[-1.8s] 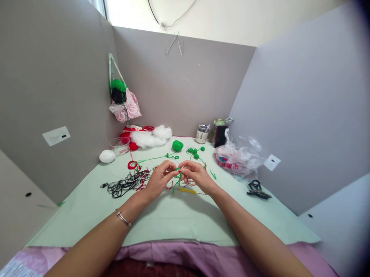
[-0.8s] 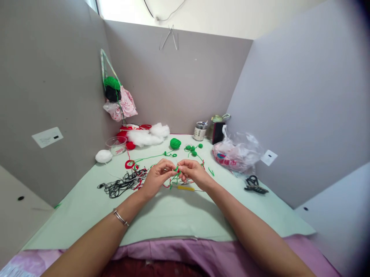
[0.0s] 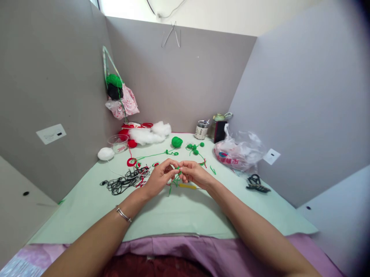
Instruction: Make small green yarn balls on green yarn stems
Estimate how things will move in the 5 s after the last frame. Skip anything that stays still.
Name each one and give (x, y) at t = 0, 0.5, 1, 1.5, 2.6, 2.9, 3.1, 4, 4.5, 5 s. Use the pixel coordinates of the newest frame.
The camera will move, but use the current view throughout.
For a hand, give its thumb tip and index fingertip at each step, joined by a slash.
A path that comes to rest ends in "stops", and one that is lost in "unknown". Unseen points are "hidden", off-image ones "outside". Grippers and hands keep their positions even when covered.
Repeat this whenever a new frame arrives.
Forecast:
left hand: (179, 171)/(178, 169) (180, 171)/(178, 169) (177, 166)/(174, 165) (178, 168)/(175, 158) (179, 172)/(181, 170) (181, 176)/(184, 175) (181, 177)/(184, 177) (180, 172)/(180, 173) (180, 171)/(178, 174) (179, 169)/(177, 170)
right hand: (179, 168)/(178, 170) (179, 169)/(178, 170) (183, 163)/(183, 164) (178, 166)/(180, 169) (187, 165)/(183, 168) (187, 168)/(183, 172) (186, 170)/(183, 173) (182, 170)/(176, 169) (180, 171)/(176, 172) (182, 164)/(182, 167)

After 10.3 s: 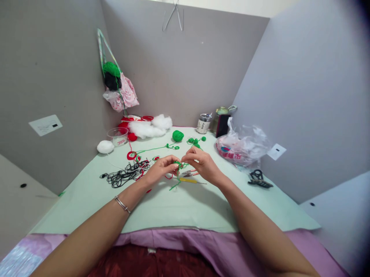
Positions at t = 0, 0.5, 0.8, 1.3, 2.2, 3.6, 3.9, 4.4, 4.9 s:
thin metal yarn needle: (181, 162) hidden hidden hidden (198, 148) (183, 161) (182, 162) hidden hidden
right hand: (186, 159)/(182, 162) (181, 163)/(176, 162) (181, 164)/(177, 164) (181, 166)/(174, 165) (200, 143)/(200, 147) (187, 159)/(183, 162) (186, 160)/(183, 163) (180, 166)/(175, 166) (179, 165)/(174, 167)

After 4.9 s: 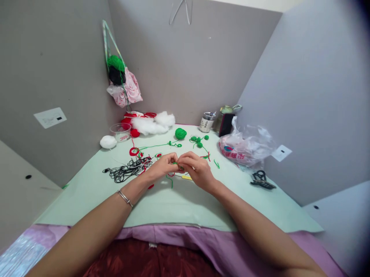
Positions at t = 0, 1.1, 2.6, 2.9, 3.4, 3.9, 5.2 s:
thin metal yarn needle: hidden (197, 147) (184, 160) (184, 160) hidden hidden (186, 156)
left hand: (185, 168)/(179, 165) (182, 164)/(179, 160) (183, 165)/(182, 161) (183, 165)/(182, 162) (185, 166)/(179, 164) (183, 166)/(178, 164) (181, 161)/(182, 159)
right hand: (183, 163)/(177, 165) (199, 146)/(198, 148) (188, 158)/(185, 161) (186, 159)/(184, 160) (183, 163)/(179, 166) (181, 166)/(177, 169) (190, 156)/(188, 158)

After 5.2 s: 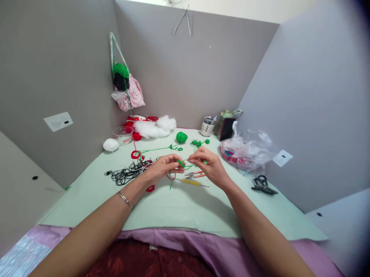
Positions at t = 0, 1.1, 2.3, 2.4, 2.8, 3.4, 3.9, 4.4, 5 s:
thin metal yarn needle: (187, 160) (186, 165) (185, 165) (185, 165) (184, 167) hidden hidden hidden (197, 151)
right hand: (191, 160)/(189, 162) (191, 162)/(187, 166) (190, 164)/(185, 166) (190, 164)/(185, 165) (190, 166)/(184, 168) (186, 163)/(182, 163) (183, 167)/(178, 168) (184, 164)/(178, 165) (199, 148)/(198, 153)

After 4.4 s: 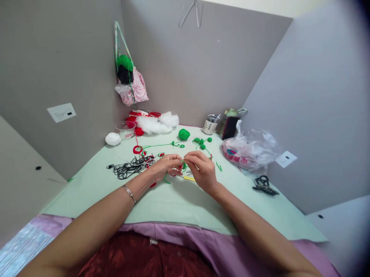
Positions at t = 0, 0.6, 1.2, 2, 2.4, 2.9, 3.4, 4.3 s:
thin metal yarn needle: hidden (201, 148) (190, 158) (188, 161) (187, 160) hidden hidden (189, 158)
right hand: (187, 161)/(181, 162) (203, 146)/(202, 151) (194, 157)/(191, 159) (193, 160)/(189, 162) (190, 160)/(187, 162) (190, 161)/(185, 160) (186, 164)/(181, 165) (194, 156)/(192, 158)

